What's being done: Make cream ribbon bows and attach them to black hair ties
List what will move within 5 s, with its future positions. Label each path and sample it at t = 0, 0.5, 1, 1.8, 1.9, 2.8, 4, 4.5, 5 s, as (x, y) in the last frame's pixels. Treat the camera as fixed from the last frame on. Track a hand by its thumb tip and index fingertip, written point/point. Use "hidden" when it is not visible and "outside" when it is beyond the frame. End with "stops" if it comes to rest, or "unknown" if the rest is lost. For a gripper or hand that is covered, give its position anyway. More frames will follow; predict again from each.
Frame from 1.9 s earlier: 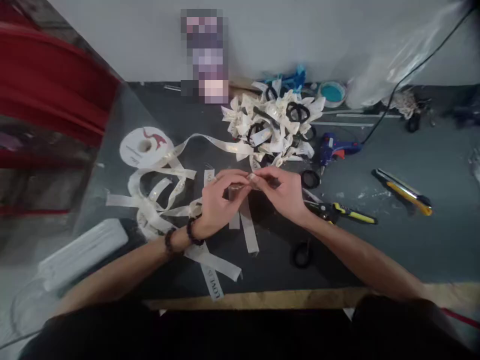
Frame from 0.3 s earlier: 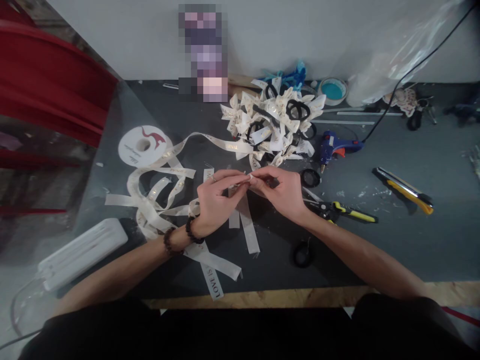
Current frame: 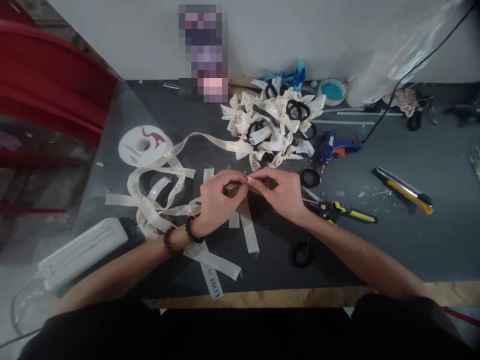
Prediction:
cream ribbon bow: (248, 180) (248, 180) (248, 181) (250, 182) (249, 182) (251, 191) (254, 188) stops
left hand: (244, 184)/(247, 183) (244, 183)/(244, 182) (246, 183)/(243, 184) (254, 187)/(239, 184) (254, 187)/(238, 180) (253, 192)/(245, 182) (258, 196)/(247, 178) (257, 196)/(247, 171) (253, 191)/(247, 167)
right hand: (249, 179)/(247, 179) (249, 180)/(248, 181) (251, 179)/(250, 182) (253, 176)/(251, 181) (253, 178)/(250, 181) (214, 49)/(215, 43) (258, 186)/(258, 188) (258, 185)/(253, 183) (254, 188)/(253, 184)

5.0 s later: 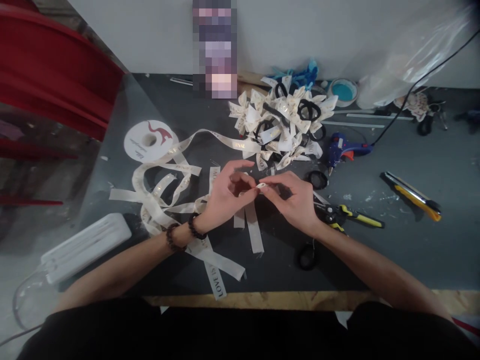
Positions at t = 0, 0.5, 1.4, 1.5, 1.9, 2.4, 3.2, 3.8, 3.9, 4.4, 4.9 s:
cream ribbon bow: (260, 186) (261, 183) (267, 181) (267, 181) (265, 183) (267, 186) (271, 187) (259, 191) (261, 191) (264, 195) (264, 197)
left hand: (260, 191)/(255, 167) (257, 183)/(250, 168) (261, 193)/(257, 175) (258, 186)/(256, 174) (255, 182)/(255, 179) (258, 188)/(258, 186) (267, 202)/(262, 195) (262, 196)/(256, 195) (262, 195)/(258, 195) (264, 197)/(259, 195) (265, 193)/(259, 196)
right hand: (262, 188)/(260, 184) (274, 177)/(274, 178) (265, 184)/(267, 186) (264, 184)/(265, 186) (264, 187)/(267, 181) (271, 189)/(271, 176) (275, 180)/(284, 160) (262, 194)/(261, 195) (261, 193)/(261, 193) (265, 192)/(264, 194) (261, 194)/(266, 196)

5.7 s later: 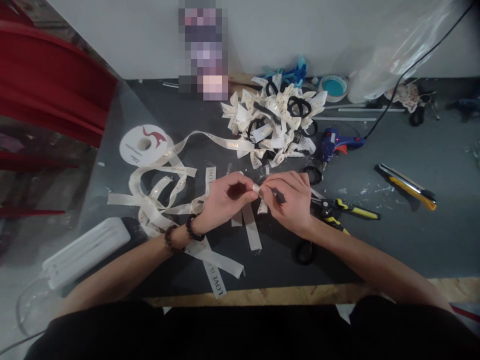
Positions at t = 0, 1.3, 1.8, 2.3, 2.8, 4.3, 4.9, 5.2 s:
right hand: (263, 185)/(265, 191) (261, 184)/(261, 188) (263, 189)/(263, 192) (261, 189)/(259, 189) (259, 190)/(259, 190) (254, 192)/(255, 184) (258, 190)/(259, 181) (259, 188)/(256, 184)

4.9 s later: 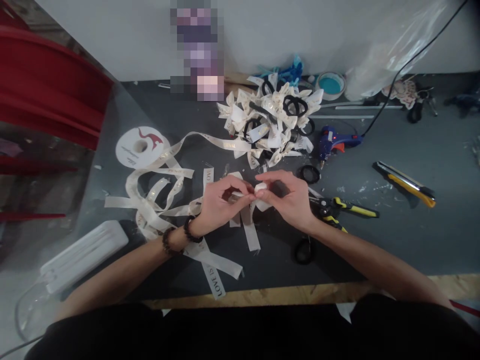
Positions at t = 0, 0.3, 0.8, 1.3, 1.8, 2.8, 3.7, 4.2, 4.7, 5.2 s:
left hand: (258, 197)/(248, 196) (255, 192)/(249, 187) (251, 188)/(250, 190) (250, 188)/(247, 193) (254, 189)/(249, 192) (242, 186)/(249, 192) (253, 192)/(252, 192) stops
right hand: (255, 190)/(256, 181) (256, 188)/(252, 184) (254, 189)/(257, 182) (257, 188)/(257, 179) (259, 187)/(257, 178) (261, 183)/(254, 184) (260, 187)/(257, 190) (263, 187)/(260, 191) stops

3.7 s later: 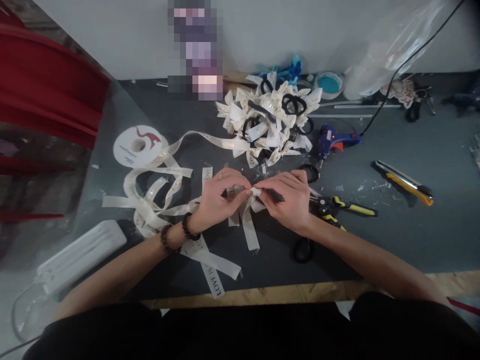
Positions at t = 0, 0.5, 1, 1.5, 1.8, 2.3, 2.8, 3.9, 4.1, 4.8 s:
left hand: (252, 191)/(251, 191) (253, 192)/(248, 192) (250, 191)/(252, 192) (252, 190)/(251, 189) (255, 192)/(253, 189) (258, 202)/(252, 196) (252, 192)/(253, 192) (255, 193)/(250, 189) (256, 195)/(250, 191) (251, 189)/(248, 188)

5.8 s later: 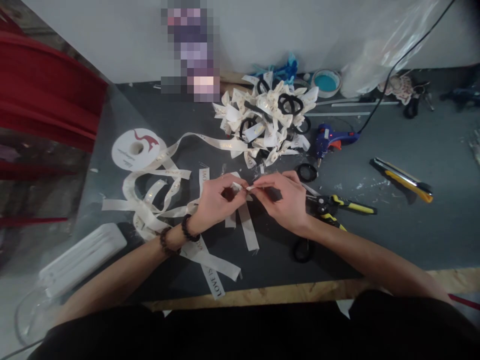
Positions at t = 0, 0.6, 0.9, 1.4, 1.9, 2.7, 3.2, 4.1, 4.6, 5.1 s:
cream ribbon bow: (248, 188) (249, 188) (248, 188) (249, 187) (246, 192) (249, 193) (246, 202) (247, 196) (253, 192) (246, 179)
left hand: (244, 192)/(247, 190) (246, 191)/(249, 191) (250, 193)/(247, 191) (250, 190)/(245, 192) (248, 189)/(246, 190) (248, 191)/(247, 190) (249, 197)/(247, 200) (249, 191)/(248, 191) (250, 192)/(247, 191) (245, 181)/(233, 183)
right hand: (252, 187)/(255, 186) (253, 187)/(255, 186) (254, 187)/(256, 186) (254, 186)/(255, 181) (252, 183)/(256, 174) (252, 186)/(260, 175) (248, 194)/(251, 177) (250, 185)/(253, 187) (260, 172)/(260, 181) (249, 186)/(255, 173)

